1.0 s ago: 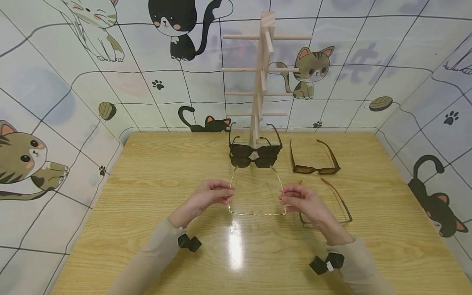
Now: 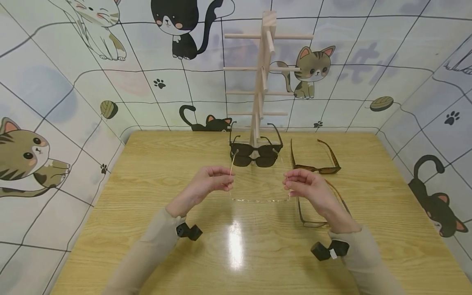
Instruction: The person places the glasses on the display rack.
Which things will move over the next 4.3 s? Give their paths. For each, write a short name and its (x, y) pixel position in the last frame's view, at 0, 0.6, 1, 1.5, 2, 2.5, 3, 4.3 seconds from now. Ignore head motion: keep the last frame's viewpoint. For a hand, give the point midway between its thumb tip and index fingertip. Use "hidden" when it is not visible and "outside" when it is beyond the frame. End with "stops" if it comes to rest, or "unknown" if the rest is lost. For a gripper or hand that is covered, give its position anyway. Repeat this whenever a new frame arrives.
gold wire-frame glasses: (260, 200) (259, 184) (259, 172) (259, 159) (259, 145) (257, 133) stops
left hand: (236, 178) (235, 164) (235, 153) (236, 138) (235, 125) (234, 115) (234, 117) (232, 119)
right hand: (288, 181) (287, 164) (287, 154) (288, 140) (287, 126) (286, 117) (284, 120) (287, 124)

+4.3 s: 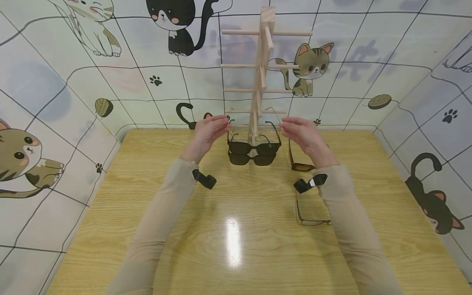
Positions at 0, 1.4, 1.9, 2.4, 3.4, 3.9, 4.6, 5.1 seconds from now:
left hand: (230, 117) (236, 148) (248, 161) (265, 174) (291, 201) (297, 208) (302, 207) (302, 207)
right hand: (285, 122) (300, 147) (308, 154) (322, 163) (342, 183) (346, 191) (350, 198) (348, 202)

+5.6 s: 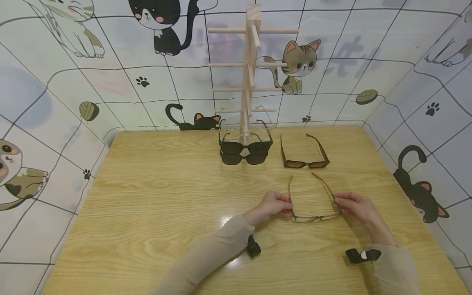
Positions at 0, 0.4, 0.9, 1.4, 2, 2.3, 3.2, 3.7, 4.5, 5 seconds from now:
gray glasses with orange temples: (317, 217) (320, 217) (323, 213) (326, 206) (326, 196) (323, 189) (304, 170) (291, 161) (269, 142) (257, 124)
left hand: (296, 204) (297, 202) (299, 197) (300, 192) (298, 181) (293, 174) (272, 156) (257, 146) (234, 127) (224, 110)
right hand: (338, 197) (342, 196) (348, 192) (352, 185) (354, 172) (351, 165) (330, 142) (317, 132) (296, 114) (285, 102)

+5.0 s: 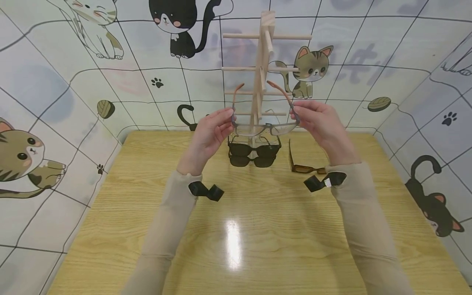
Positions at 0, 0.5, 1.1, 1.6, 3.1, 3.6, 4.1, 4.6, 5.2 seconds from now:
gray glasses with orange temples: (267, 127) (261, 115) stops
left hand: (235, 112) (232, 101) (232, 101) (232, 103) (232, 131) (240, 144) (252, 156) (267, 168) (283, 174)
right hand: (295, 106) (289, 97) (287, 98) (287, 98) (301, 119) (306, 129) (312, 138) (320, 146) (327, 153)

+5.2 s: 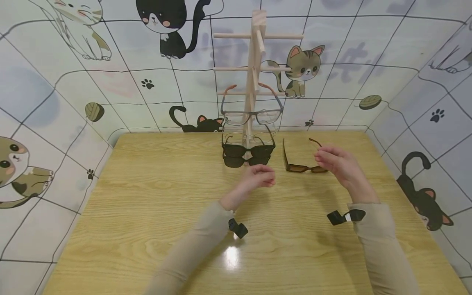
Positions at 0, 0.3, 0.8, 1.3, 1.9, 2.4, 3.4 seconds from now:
left hand: (278, 174) (284, 175) (293, 177) (291, 167) (291, 164) (290, 162) (294, 162)
right hand: (321, 152) (323, 155) (327, 159) (331, 159) (336, 157) (336, 158) (339, 161)

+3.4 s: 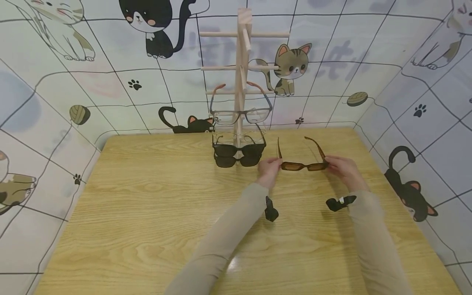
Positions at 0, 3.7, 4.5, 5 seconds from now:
brown tortoiseshell sunglasses: (305, 166) (339, 144) (325, 131) (309, 124)
left hand: (285, 159) (303, 125) (284, 111) (267, 106)

